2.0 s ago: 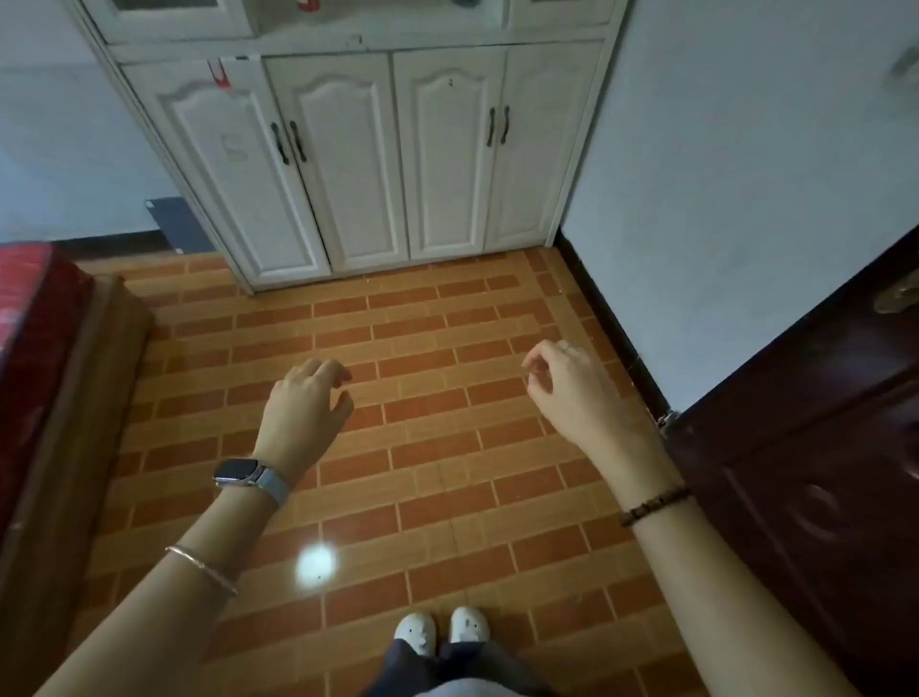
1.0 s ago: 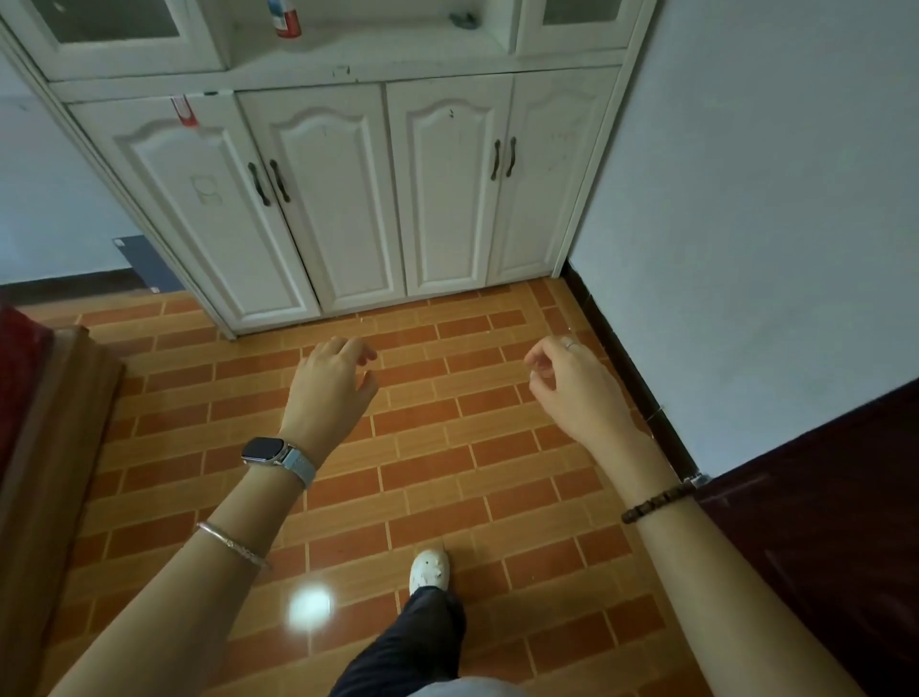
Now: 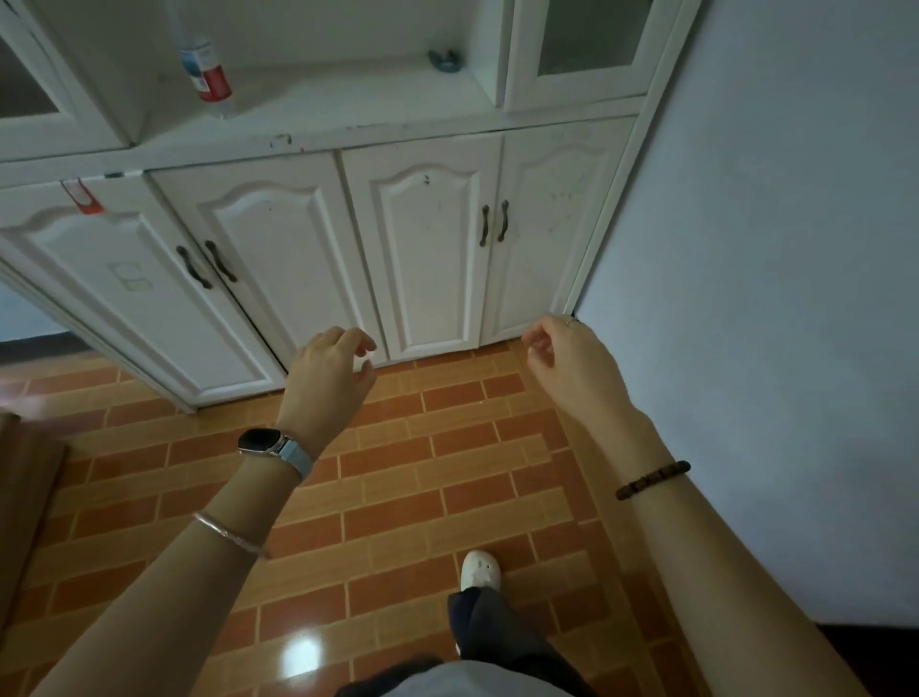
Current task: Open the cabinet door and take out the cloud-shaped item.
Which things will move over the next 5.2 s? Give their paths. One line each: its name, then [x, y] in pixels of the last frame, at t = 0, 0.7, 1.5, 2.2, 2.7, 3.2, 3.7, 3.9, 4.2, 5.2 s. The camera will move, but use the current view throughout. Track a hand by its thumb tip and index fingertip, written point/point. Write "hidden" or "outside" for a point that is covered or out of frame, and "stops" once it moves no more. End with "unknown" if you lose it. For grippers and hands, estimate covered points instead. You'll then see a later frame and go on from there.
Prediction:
white glass-paneled cabinet door: [592, 46] [592, 46] [592, 46] [592, 46] outside outside outside outside outside outside
left hand: [367, 361]/[369, 348] [418, 202]/[423, 193] outside outside outside outside outside outside outside outside
right hand: [534, 347]/[527, 338] [546, 201]/[539, 195] outside outside outside outside outside outside outside outside

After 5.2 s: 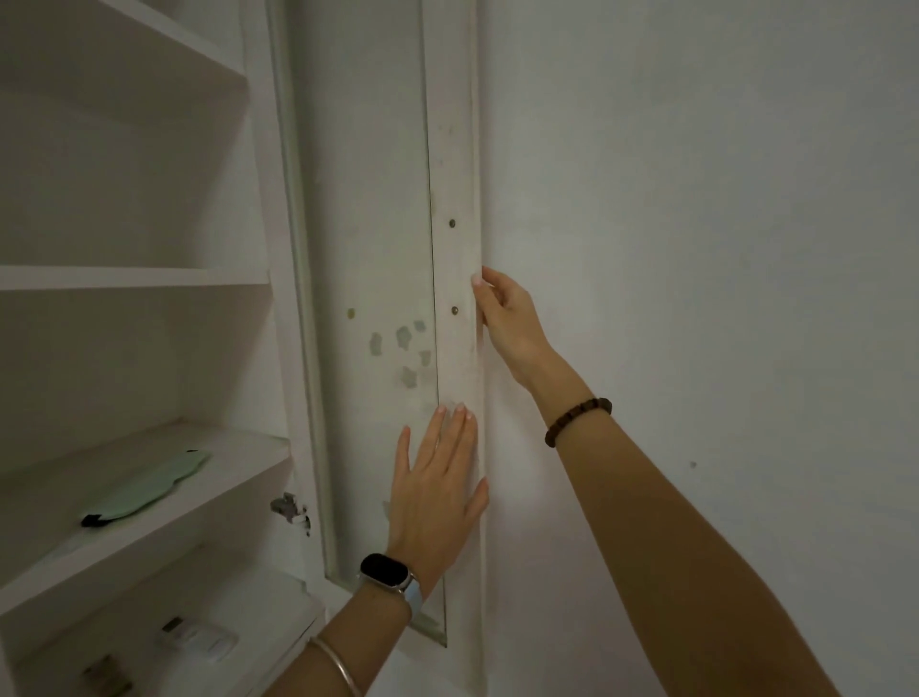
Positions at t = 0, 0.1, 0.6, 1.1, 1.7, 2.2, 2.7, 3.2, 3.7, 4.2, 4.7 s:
white glass-paneled cabinet door: [382, 309] [388, 307] [390, 309] [395, 368] [395, 368] [395, 368] [395, 368] [395, 368] [395, 368] [395, 368] hidden
mint green cloud-shaped eye mask: [145, 487] [145, 487] [145, 487] [145, 487] [145, 487] [145, 487] [138, 475] [155, 436] [172, 526] outside hidden
left hand: [484, 477]/[463, 420] [488, 473]/[467, 418] [477, 467]/[471, 411] [266, 518]/[262, 469] [48, 621]/[56, 581] [134, 500]/[90, 504] [148, 488]/[90, 486] [123, 501]/[90, 445] [138, 617]/[80, 557] outside unknown
right hand: [474, 278]/[470, 271] [480, 278]/[469, 272] [485, 287]/[501, 264] [346, 405]/[340, 376] [211, 513]/[201, 490] [181, 462]/[195, 433] [160, 457]/[190, 434] [192, 410]/[195, 403] [193, 515]/[188, 492] outside unknown

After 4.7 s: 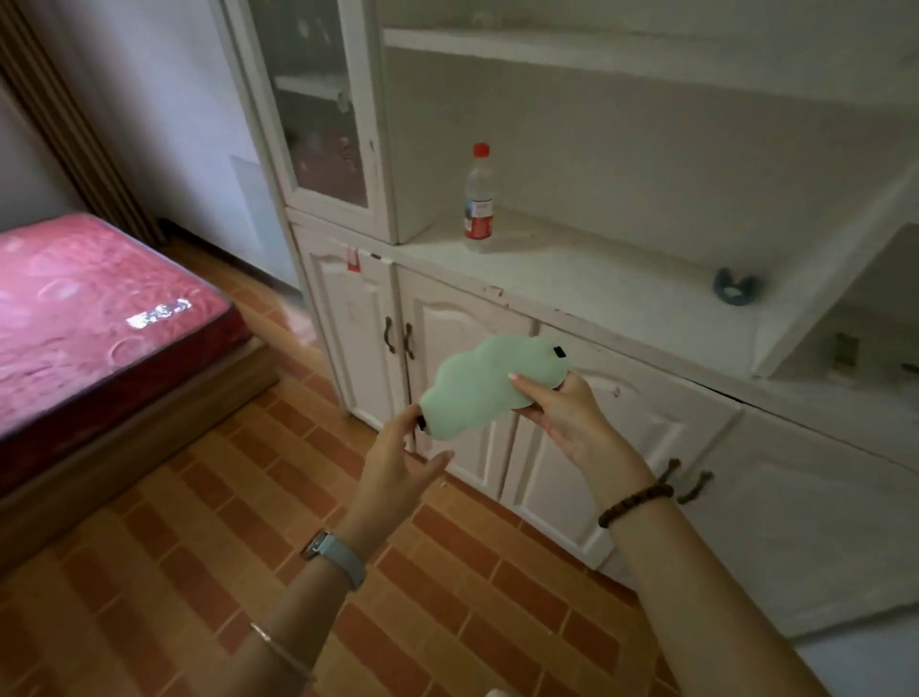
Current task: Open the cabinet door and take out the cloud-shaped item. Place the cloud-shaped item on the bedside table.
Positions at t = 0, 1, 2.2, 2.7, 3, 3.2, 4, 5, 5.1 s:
mint green cloud-shaped eye mask: [491, 384] outside outside outside outside outside outside outside outside
left hand: [450, 453]/[428, 401] outside outside outside outside outside outside outside outside
right hand: [513, 378]/[516, 364] outside outside outside outside outside outside outside outside

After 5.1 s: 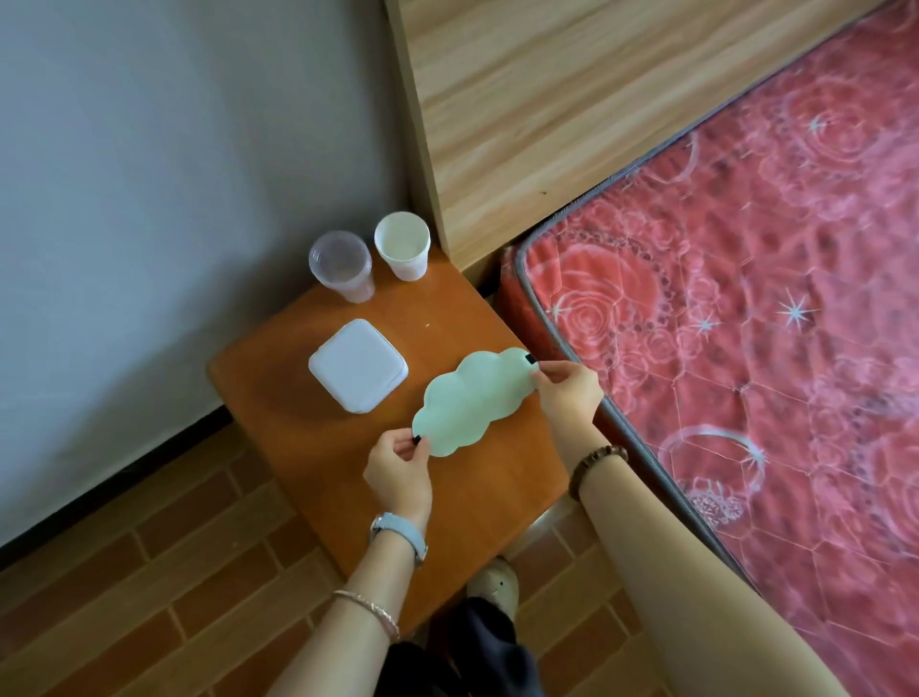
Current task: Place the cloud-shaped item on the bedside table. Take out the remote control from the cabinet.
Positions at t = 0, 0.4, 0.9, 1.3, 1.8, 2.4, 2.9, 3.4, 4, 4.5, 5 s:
left hand: [423, 437]/[416, 431] [422, 435]/[410, 427] [424, 458]/[411, 418] [418, 632]/[427, 549] unknown
right hand: [542, 372]/[537, 365] [548, 373]/[547, 367] [626, 426]/[614, 382] outside/[832, 647] unknown

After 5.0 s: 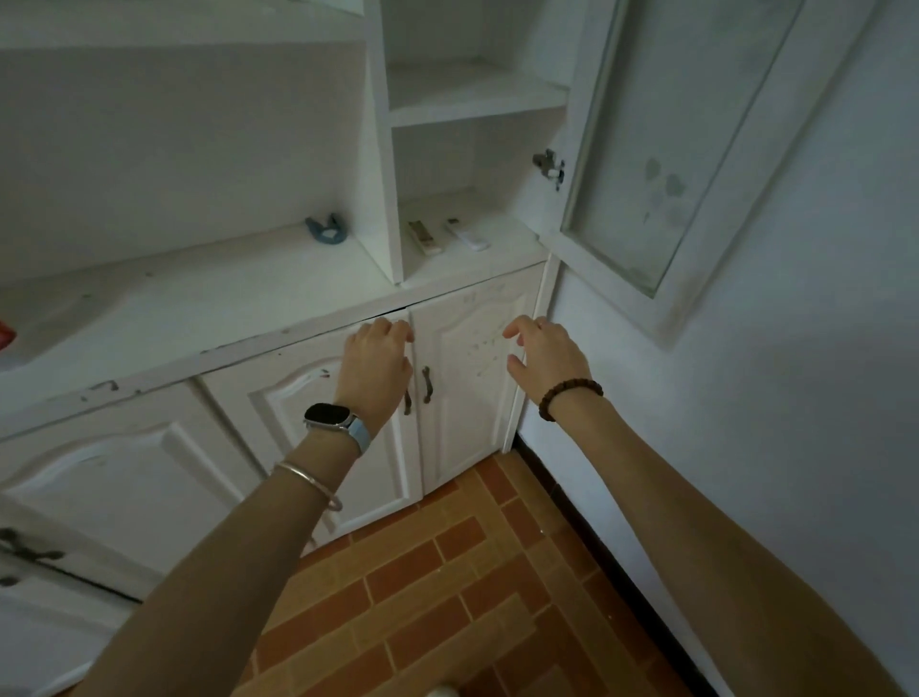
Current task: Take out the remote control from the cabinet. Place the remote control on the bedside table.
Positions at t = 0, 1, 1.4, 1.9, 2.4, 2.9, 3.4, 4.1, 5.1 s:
white remote control: [465, 233] [465, 233] [465, 233] [463, 229] [484, 228] [460, 269] [345, 404] outside hidden
left hand: [397, 358]/[406, 337] [458, 248]/[463, 236] [454, 253]/[456, 243] [447, 256]/[451, 243] [476, 231]/[467, 224] [452, 285]/[444, 272] [343, 437]/[325, 421] outside unknown
right hand: [514, 351]/[510, 331] [487, 233]/[497, 220] [463, 235]/[481, 230] [468, 233]/[483, 232] [499, 238]/[504, 225] [481, 278]/[482, 260] [377, 414]/[369, 385] outside unknown

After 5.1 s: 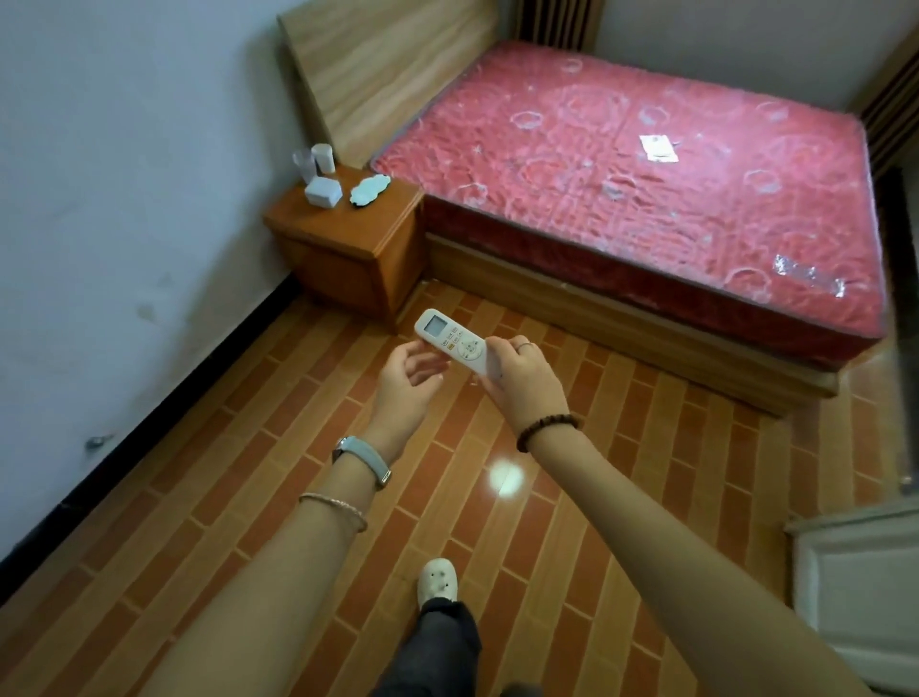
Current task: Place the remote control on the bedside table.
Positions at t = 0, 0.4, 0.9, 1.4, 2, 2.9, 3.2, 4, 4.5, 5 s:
white remote control: [458, 342] [400, 236] [400, 146] [384, 112] [348, 115] [329, 209] [326, 213] [328, 200] stops
left hand: [441, 375]/[429, 343] [387, 266]/[379, 242] [393, 175]/[381, 160] [377, 133]/[366, 122] [343, 124]/[333, 122] [334, 215]/[325, 212] [329, 220]/[322, 214] [315, 188]/[309, 187] [282, 110]/[277, 104] [301, 101]/[298, 94]
right hand: [479, 376]/[491, 345] [420, 263]/[430, 241] [419, 166]/[423, 151] [398, 127]/[402, 114] [361, 129]/[364, 120] [336, 218]/[341, 212] [332, 223]/[337, 217] [328, 178]/[329, 173] [338, 92]/[334, 86] [363, 81]/[361, 79]

